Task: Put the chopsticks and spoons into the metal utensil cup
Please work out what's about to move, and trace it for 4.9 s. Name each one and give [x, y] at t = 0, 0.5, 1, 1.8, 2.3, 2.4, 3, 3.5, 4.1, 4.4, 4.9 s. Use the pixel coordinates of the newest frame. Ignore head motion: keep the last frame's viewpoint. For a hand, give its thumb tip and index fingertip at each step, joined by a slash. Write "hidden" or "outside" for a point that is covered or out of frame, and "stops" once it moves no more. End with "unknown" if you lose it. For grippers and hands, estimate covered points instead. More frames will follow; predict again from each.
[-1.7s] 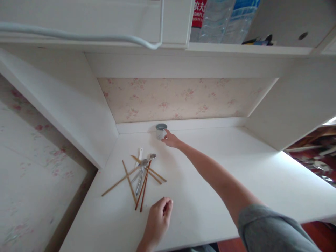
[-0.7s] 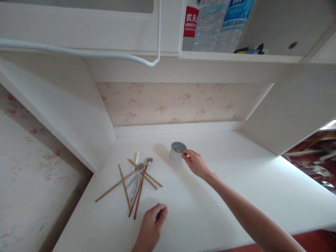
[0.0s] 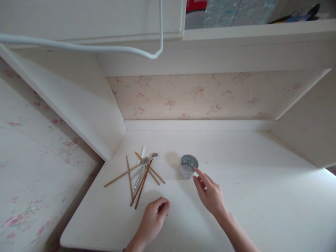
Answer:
reddish-brown wooden chopstick: [141, 182] [141, 182] [141, 182] [156, 183] [173, 140] [179, 137] [188, 150] stops
reddish-brown wooden chopstick: [143, 185] [143, 185] [143, 185] [143, 185] [143, 185] [143, 185] [143, 185] [143, 185] [143, 185] [143, 185] [156, 187]
left hand: [169, 202]/[170, 212] [172, 196]/[173, 204] [153, 177]/[153, 178] [161, 172]/[160, 177] [178, 144]/[174, 139] [183, 141]/[179, 137] [190, 150]/[191, 151] [188, 153]/[189, 153] [177, 198]/[171, 205] [177, 210]/[175, 215] [177, 216]/[174, 221]
right hand: [196, 179]/[193, 171] [188, 194]/[189, 202] [188, 194]/[190, 201] [189, 193]/[191, 200] [190, 193]/[191, 199] [190, 193]/[191, 199] [190, 192]/[191, 198] [189, 193]/[191, 199] [184, 190]/[185, 198] [155, 180]/[155, 176] [157, 179]/[155, 180]

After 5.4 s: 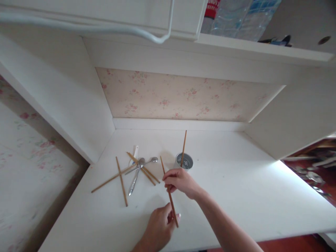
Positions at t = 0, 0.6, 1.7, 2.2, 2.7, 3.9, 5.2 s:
reddish-brown wooden chopstick: [169, 190] [197, 140] [194, 145] [211, 138] [194, 146] [189, 148] [190, 151]
left hand: [178, 215]/[175, 221] [178, 213]/[173, 221] [179, 212]/[175, 219] [179, 212]/[175, 219] [179, 212]/[175, 220] [179, 212]/[175, 220] [127, 182]/[124, 185]
right hand: [166, 181]/[162, 182] [196, 140]/[195, 138] [192, 147]/[190, 144] [210, 136]/[208, 135] [193, 143]/[190, 144] [187, 148]/[183, 150] [199, 162]/[197, 158]

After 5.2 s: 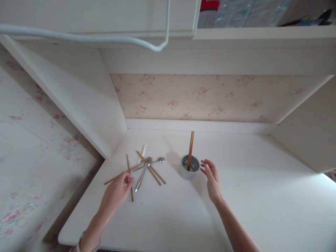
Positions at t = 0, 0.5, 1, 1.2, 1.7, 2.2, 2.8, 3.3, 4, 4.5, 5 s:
metal utensil cup: [189, 167] [189, 167] [190, 167] [189, 168] [188, 171] [189, 171] [189, 171] [188, 172] [188, 172] [186, 173] [183, 173]
light bamboo chopstick: [123, 174] [125, 169] [135, 160] [160, 151] [184, 148] [186, 155] [186, 154] [187, 154] [185, 158] stops
left hand: [133, 178]/[130, 181] [122, 173]/[124, 172] [137, 168]/[138, 164] [165, 160]/[164, 156] [186, 151]/[185, 149] [186, 154]/[186, 155] [187, 153]/[187, 154] [187, 154]/[187, 155] [186, 161]/[183, 154] [191, 180]/[184, 162] [189, 185]/[183, 164]
right hand: [206, 166]/[204, 161] [207, 170]/[205, 163] [187, 178]/[200, 159] [184, 177]/[191, 161] [183, 181]/[190, 165] [184, 180]/[191, 165] [183, 181]/[190, 165] [183, 180]/[190, 165] [182, 181]/[190, 165] [183, 184]/[191, 165] [130, 187]/[130, 187]

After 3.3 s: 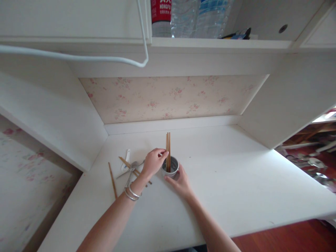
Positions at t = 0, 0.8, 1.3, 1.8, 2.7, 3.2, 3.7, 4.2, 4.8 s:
light bamboo chopstick: [113, 182] [113, 182] [113, 182] [113, 182] [119, 171] [182, 149] [173, 155] [174, 154] [172, 156]
left hand: [167, 152]/[168, 152] [166, 158]/[164, 152] [173, 175]/[166, 159] [172, 180]/[165, 161] unknown
right hand: [166, 177]/[172, 161] [166, 178]/[172, 161] [167, 181]/[173, 161] [111, 195]/[111, 195] [126, 184]/[121, 184] [177, 157]/[177, 158] [173, 162]/[172, 162] [173, 158]/[171, 159] [171, 160]/[170, 160]

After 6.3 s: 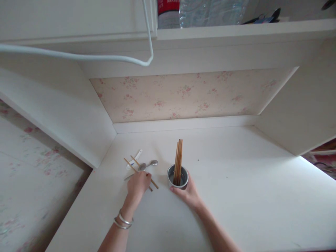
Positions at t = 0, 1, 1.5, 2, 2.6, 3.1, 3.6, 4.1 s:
light bamboo chopstick: [144, 172] [160, 166] [163, 144] [174, 156] [174, 161] stops
left hand: [148, 174]/[148, 181] [162, 169]/[164, 172] [168, 153]/[165, 149] [175, 163]/[174, 161] [174, 164]/[175, 163] [175, 163]/[176, 164] stops

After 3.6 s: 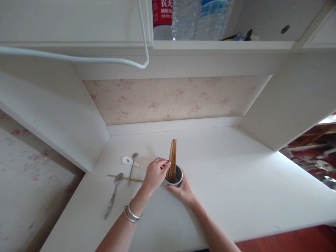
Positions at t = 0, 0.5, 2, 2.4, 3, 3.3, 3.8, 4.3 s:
light bamboo chopstick: [129, 178] [129, 178] [122, 179] [128, 176] [142, 154] [183, 146] [177, 159] [176, 161]
left hand: [170, 162]/[172, 164] [170, 162]/[172, 164] [178, 189]/[169, 167] unknown
right hand: [168, 186]/[173, 165] [167, 186]/[173, 165] [135, 181]/[134, 178] [140, 175]/[139, 175] [160, 161]/[151, 158] [180, 153]/[178, 152] [177, 165]/[176, 173] [177, 168]/[176, 174]

